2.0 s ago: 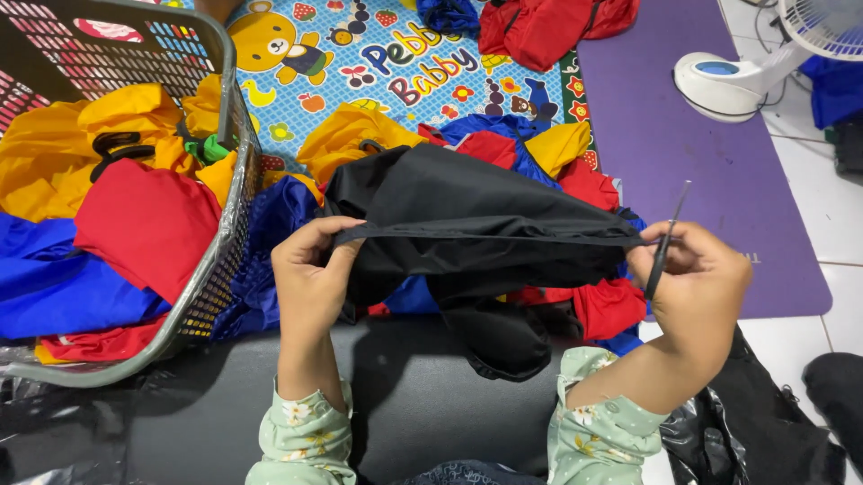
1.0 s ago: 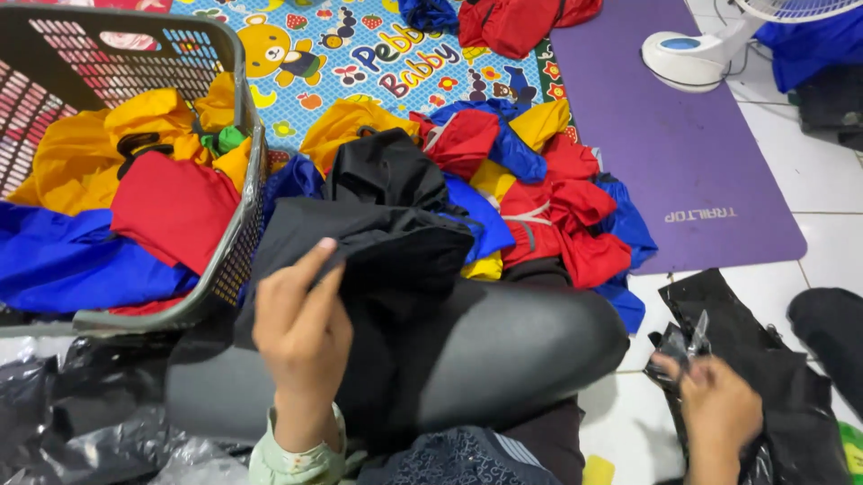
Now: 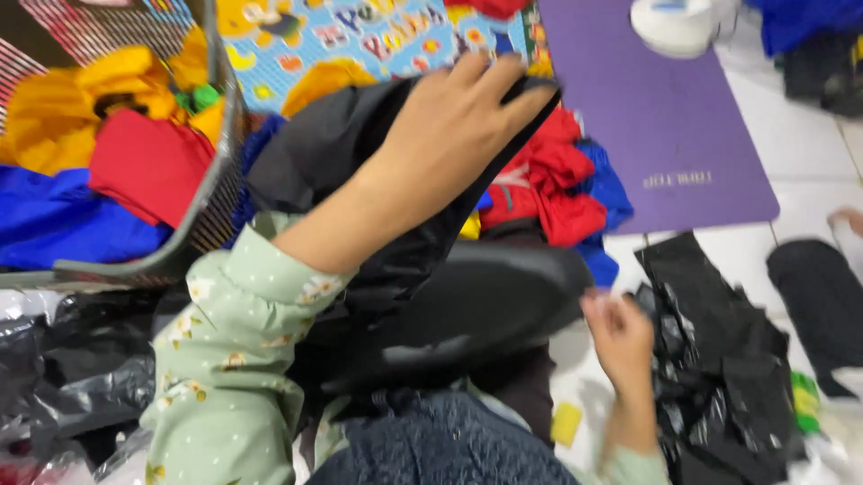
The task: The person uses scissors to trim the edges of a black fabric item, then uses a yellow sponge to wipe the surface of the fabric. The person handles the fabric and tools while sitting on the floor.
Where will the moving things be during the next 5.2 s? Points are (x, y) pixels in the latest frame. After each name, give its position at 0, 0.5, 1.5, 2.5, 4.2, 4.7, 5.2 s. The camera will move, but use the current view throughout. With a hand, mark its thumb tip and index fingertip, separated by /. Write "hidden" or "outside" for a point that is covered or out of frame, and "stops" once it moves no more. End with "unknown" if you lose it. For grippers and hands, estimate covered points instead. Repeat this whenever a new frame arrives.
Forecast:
black fabric cover: (371, 189) (422, 159) (286, 276) (367, 308) (393, 306) (383, 313) (375, 306)
left hand: (512, 110)/(546, 78) (237, 108)/(238, 108) (114, 354)/(141, 342) (137, 352)/(136, 340) (155, 331)/(159, 321) (358, 272)/(360, 258) (69, 279)/(39, 276)
right hand: (587, 308)/(591, 305) (606, 149)/(640, 133) (427, 223)/(431, 207) (612, 296)/(601, 276) (599, 373)/(612, 362) (556, 397)/(555, 370) (560, 400)/(555, 378)

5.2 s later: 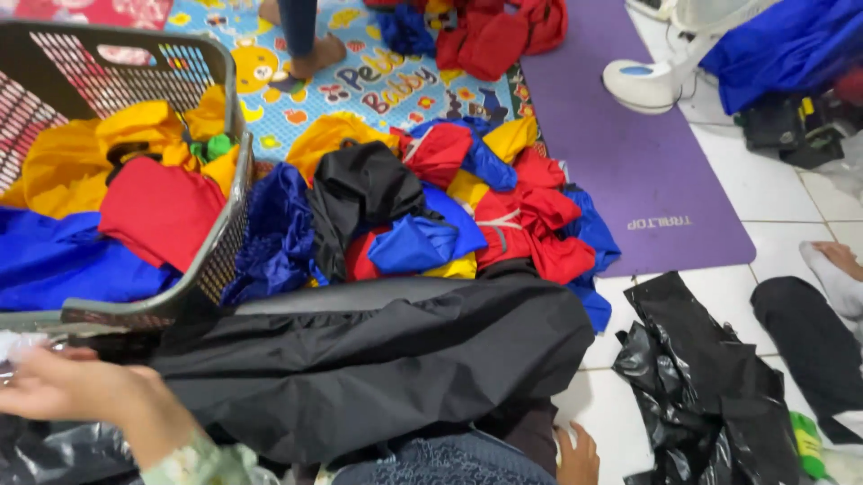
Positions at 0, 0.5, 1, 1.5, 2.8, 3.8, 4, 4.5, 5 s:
yellow sponge: outside outside (613, 424) (458, 341) (581, 287) (560, 283) (440, 370) (507, 355) (568, 325)
left hand: (51, 347)/(20, 346) (447, 348)/(449, 325) (385, 324)/(386, 313) (390, 280)/(390, 277) (392, 288)/(392, 285) (362, 319)/(366, 297) (363, 300)/(365, 292) (397, 370)/(397, 337) (387, 377)/(380, 327)
right hand: (563, 458)/(556, 433) outside/(568, 468) (611, 435)/(630, 442) (474, 342)/(477, 336) (557, 291)/(581, 284) (537, 292)/(558, 282) (442, 379)/(456, 359) (501, 370)/(528, 345) (553, 325)/(578, 317)

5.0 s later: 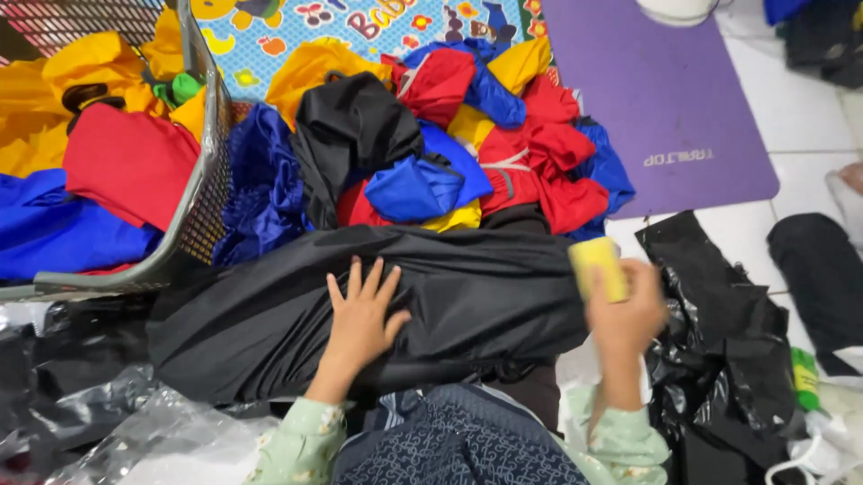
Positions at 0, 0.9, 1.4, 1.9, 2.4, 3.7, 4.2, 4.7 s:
black fabric cover: (384, 310) (377, 295) (374, 303) (371, 306) (369, 304) (390, 324) (393, 326) (400, 326)
yellow sponge: (599, 269) (447, 318) (260, 300) (306, 306) (409, 334) (348, 292) (144, 346) (250, 288)
left hand: (407, 318)/(399, 269) (443, 337)/(446, 303) (277, 315)/(250, 293) (294, 320)/(283, 320) (411, 348)/(406, 330) (361, 297)/(342, 261) (166, 338)/(118, 326) (259, 300)/(245, 316)
right hand: (583, 270)/(612, 262) (449, 324)/(452, 309) (466, 306)/(474, 296) (460, 294)/(472, 297) (456, 290)/(471, 291) (434, 375)/(444, 376) (442, 373)/(450, 367) (435, 371)/(454, 367)

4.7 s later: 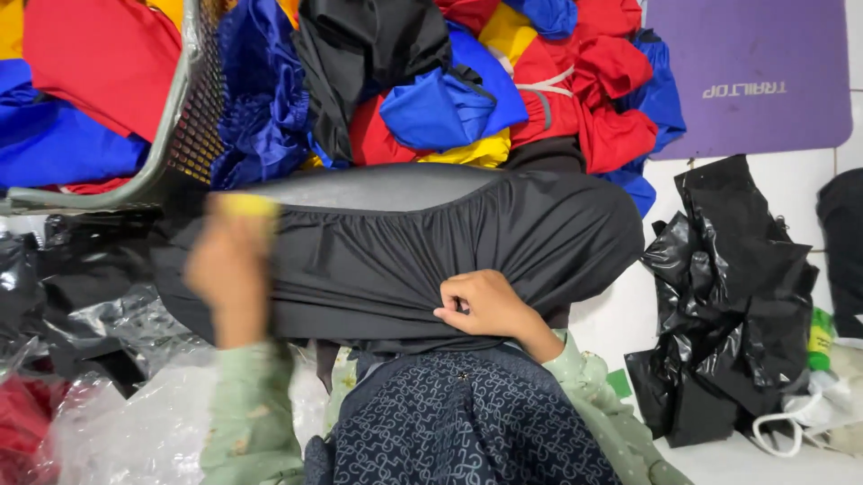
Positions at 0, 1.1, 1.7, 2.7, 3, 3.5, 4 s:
black fabric cover: (405, 267) (414, 251) (417, 258) (407, 255) (406, 252) (424, 254) (414, 248)
yellow sponge: (245, 213) (428, 262) (445, 293) (538, 243) (578, 208) (505, 241) (477, 282)
left hand: (256, 226)/(241, 242) (420, 257)/(426, 222) (398, 212)/(410, 209) (410, 240)/(416, 215) (394, 229)/(414, 209) (403, 232)/(422, 210) (407, 235)/(423, 210)
right hand: (438, 315)/(458, 313) (435, 261)/(452, 238) (454, 290)/(472, 283) (518, 265)/(552, 253) (585, 225)/(600, 224) (518, 244)/(529, 247) (499, 268)/(502, 266)

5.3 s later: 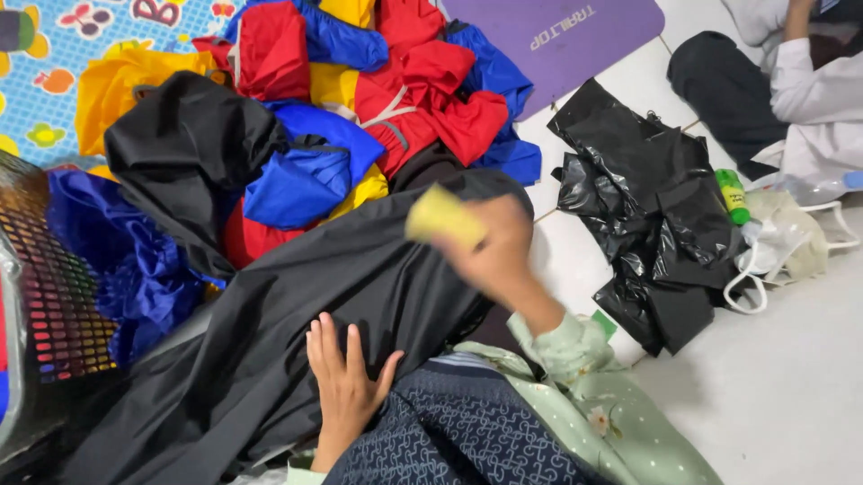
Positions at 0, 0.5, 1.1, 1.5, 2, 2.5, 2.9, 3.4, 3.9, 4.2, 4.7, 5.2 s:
black fabric cover: (317, 323) (316, 318) (316, 316) (312, 330) (300, 331) (299, 341) (304, 335) (301, 330) (303, 336) (295, 337) (305, 337) (314, 331)
yellow sponge: (445, 221) (387, 260) (373, 338) (366, 295) (367, 322) (380, 330) (280, 307) (338, 345) (286, 354) (172, 394) (341, 326) outside
left hand: (399, 351)/(350, 323) (398, 347)/(341, 328) (396, 349)/(341, 332) (399, 352)/(344, 333) (396, 346)/(348, 327) (399, 342)/(350, 306) (271, 328)/(266, 321) (333, 362)/(327, 351) (296, 369)/(269, 369) (165, 419)/(139, 420) (339, 338)/(321, 327) outside
right hand: (439, 245)/(462, 221) (400, 277)/(407, 254) (383, 327)/(381, 306) (383, 301)/(386, 280) (384, 323)/(390, 301) (379, 335)/(383, 310) (383, 340)/(367, 294) (383, 332)/(365, 295) (378, 330)/(365, 295) stops

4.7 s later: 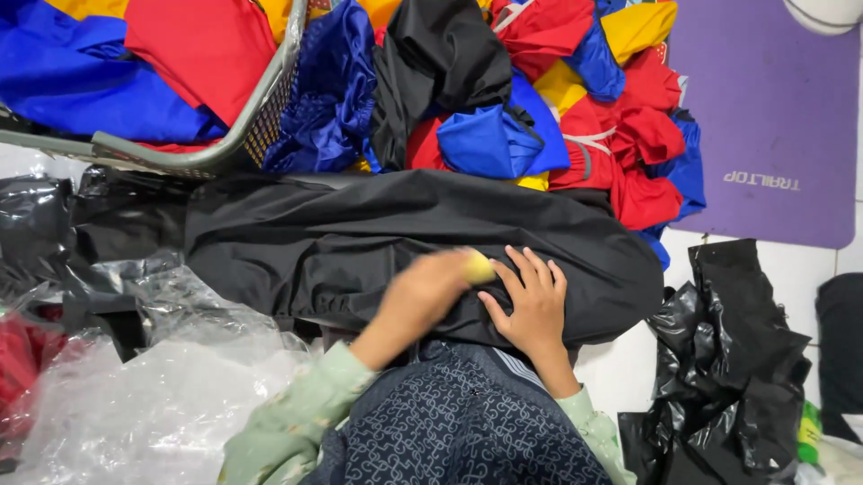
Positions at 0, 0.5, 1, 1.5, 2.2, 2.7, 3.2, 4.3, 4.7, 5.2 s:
black fabric cover: (421, 256) (434, 257) (430, 253) (430, 257) (430, 259) (426, 261) (438, 259) (437, 255) (432, 257) (432, 265)
yellow sponge: (475, 267) (196, 215) (253, 201) (456, 299) (694, 275) (623, 244) (488, 258) (436, 288) (490, 242) (523, 225)
left hand: (463, 274)/(463, 255) (212, 230)/(182, 208) (256, 219)/(245, 209) (446, 315)/(445, 281) (418, 287)/(414, 283) (420, 305)/(410, 302) (420, 314)/(406, 312) (419, 313)/(413, 307) (417, 311)/(413, 307) (418, 319)/(414, 313)
right hand: (479, 292)/(493, 261) (478, 291)/(490, 260) (477, 292)/(489, 262) (468, 296)/(460, 281) (670, 275)/(730, 271) (605, 258)/(631, 254) (496, 273)/(515, 250) (451, 287)/(465, 280) (486, 249)/(501, 254) (515, 234)/(529, 238)

